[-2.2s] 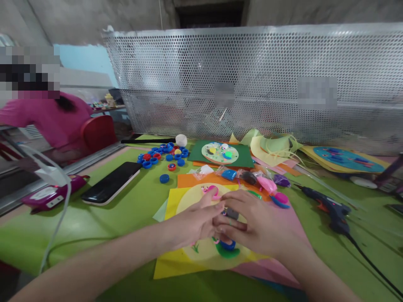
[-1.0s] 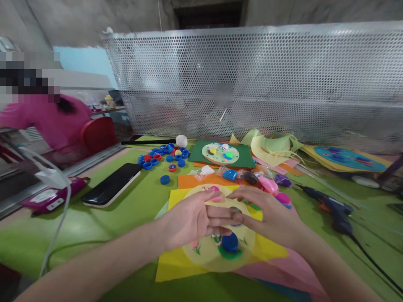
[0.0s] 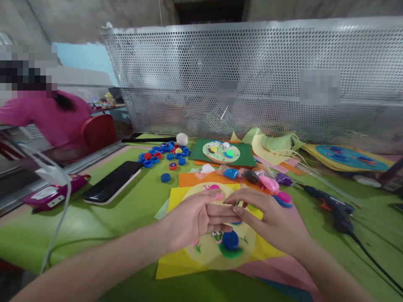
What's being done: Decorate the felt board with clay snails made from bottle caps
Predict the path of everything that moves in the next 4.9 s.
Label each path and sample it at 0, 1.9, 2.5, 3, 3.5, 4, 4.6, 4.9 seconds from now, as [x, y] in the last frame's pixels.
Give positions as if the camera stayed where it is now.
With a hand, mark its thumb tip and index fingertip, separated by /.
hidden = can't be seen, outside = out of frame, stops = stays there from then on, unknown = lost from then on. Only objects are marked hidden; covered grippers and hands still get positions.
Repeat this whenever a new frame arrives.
left hand: [221, 192]/[231, 192] [264, 290]/[266, 220] outside/[261, 214] outside/[249, 201] outside/[281, 235] outside/[270, 239] outside/[274, 237] [273, 301]/[304, 264]
right hand: [235, 207]/[226, 205] [219, 236]/[208, 206] [227, 232]/[216, 206] [227, 237]/[221, 208] [217, 244]/[209, 207] [232, 239]/[213, 194] [228, 249]/[208, 196] [240, 233]/[220, 189]

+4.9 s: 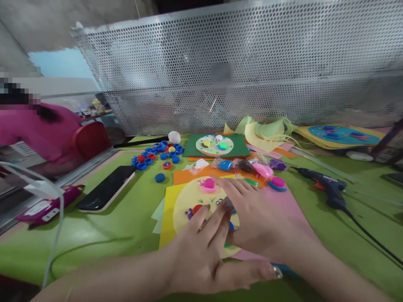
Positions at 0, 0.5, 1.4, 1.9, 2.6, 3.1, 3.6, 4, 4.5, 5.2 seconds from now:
left hand: [260, 284]/[284, 245] [255, 275]/[291, 260] [247, 272]/[280, 263] [263, 276]/[264, 240] [232, 239]/[212, 174] [233, 249]/[233, 197] [230, 237]/[239, 232] [226, 215]/[227, 215] [222, 207]/[229, 212] [224, 208]/[235, 230]
right hand: [232, 222]/[211, 182] [230, 226]/[209, 184] [235, 225]/[212, 187] [227, 239]/[201, 192] [232, 238]/[216, 187] [231, 239]/[216, 196] [226, 237]/[214, 197] [224, 229]/[216, 190] [221, 214]/[217, 190] [223, 225]/[216, 188]

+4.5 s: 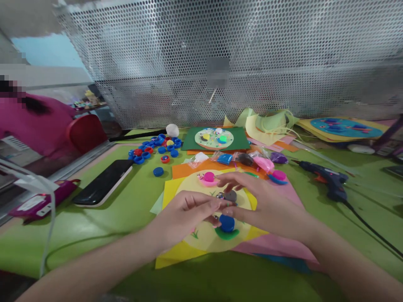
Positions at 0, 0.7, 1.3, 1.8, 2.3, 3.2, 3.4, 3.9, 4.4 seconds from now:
left hand: [222, 201]/[230, 206] [225, 203]/[236, 225] [241, 247]/[241, 226] [219, 193]/[234, 212] [243, 243]/[251, 241] [233, 213]/[243, 241] [227, 201]/[241, 222] [220, 197]/[237, 214] [238, 238]/[245, 246]
right hand: [222, 209]/[217, 184] [223, 220]/[217, 182] [231, 218]/[212, 180] [234, 210]/[221, 175] [229, 228]/[211, 183] [222, 240]/[211, 181] [231, 224]/[218, 175] [237, 216]/[224, 171] [227, 239]/[210, 189]

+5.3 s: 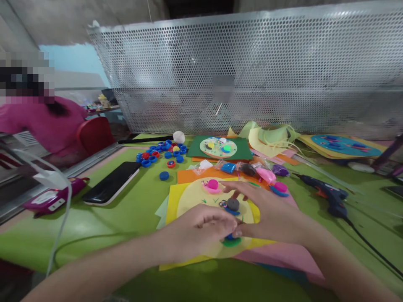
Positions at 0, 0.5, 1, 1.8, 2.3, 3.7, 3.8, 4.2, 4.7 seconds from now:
thin green clay strand: hidden [229, 243] [232, 211] [232, 205] [200, 194] [202, 194] [202, 194] hidden hidden
left hand: [240, 224]/[244, 233] [240, 210]/[245, 231] [245, 226]/[243, 219] [231, 204]/[239, 217] [186, 189]/[196, 168] [185, 201]/[198, 173] [186, 201]/[199, 175] [188, 206]/[200, 175] [189, 206]/[203, 177]
right hand: [233, 229]/[222, 186] [231, 229]/[219, 188] [234, 198]/[228, 213] [237, 199]/[232, 204] [206, 190]/[202, 194] [209, 193]/[207, 195] [210, 192]/[207, 194] [209, 191]/[207, 193] [209, 189]/[208, 193]

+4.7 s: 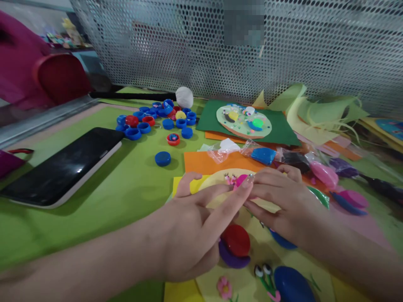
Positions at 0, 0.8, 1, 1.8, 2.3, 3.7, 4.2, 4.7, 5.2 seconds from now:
left hand: [209, 226]/[248, 181] [205, 206]/[236, 158] [206, 210]/[237, 160] [208, 212]/[233, 160] [208, 215]/[238, 165] [203, 210]/[239, 168] [198, 207]/[236, 165] [196, 206]/[234, 162] [200, 200]/[229, 156]
right hand: [245, 195]/[242, 202] [237, 199]/[230, 202] [237, 199]/[229, 201] [271, 215]/[233, 198] [269, 213]/[235, 201] [274, 201]/[246, 179] [268, 226]/[231, 193] [268, 229]/[231, 196] [373, 184]/[343, 155]

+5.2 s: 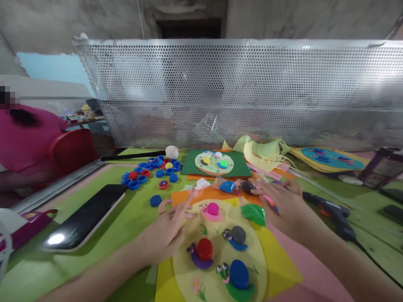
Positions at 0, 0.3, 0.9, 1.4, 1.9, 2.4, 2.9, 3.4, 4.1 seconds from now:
small plastic bag of green clay: [253, 214] [253, 214] [253, 214] [256, 214] [245, 210] [238, 226] [238, 227] [235, 228] [253, 205]
left hand: [181, 225]/[193, 192] [187, 222]/[196, 191] [187, 224]/[199, 193] [187, 214]/[190, 184] [221, 210]/[214, 176] [221, 218]/[205, 178] [223, 224]/[204, 182] [219, 219]/[200, 183] [214, 210]/[199, 184]
right hand: [266, 196]/[251, 182] [281, 185]/[270, 182] [289, 183]/[282, 187] [256, 209]/[252, 192] [248, 216]/[240, 202] [243, 232]/[233, 216] [242, 231]/[230, 214] [241, 234]/[231, 215] [251, 208]/[246, 193]

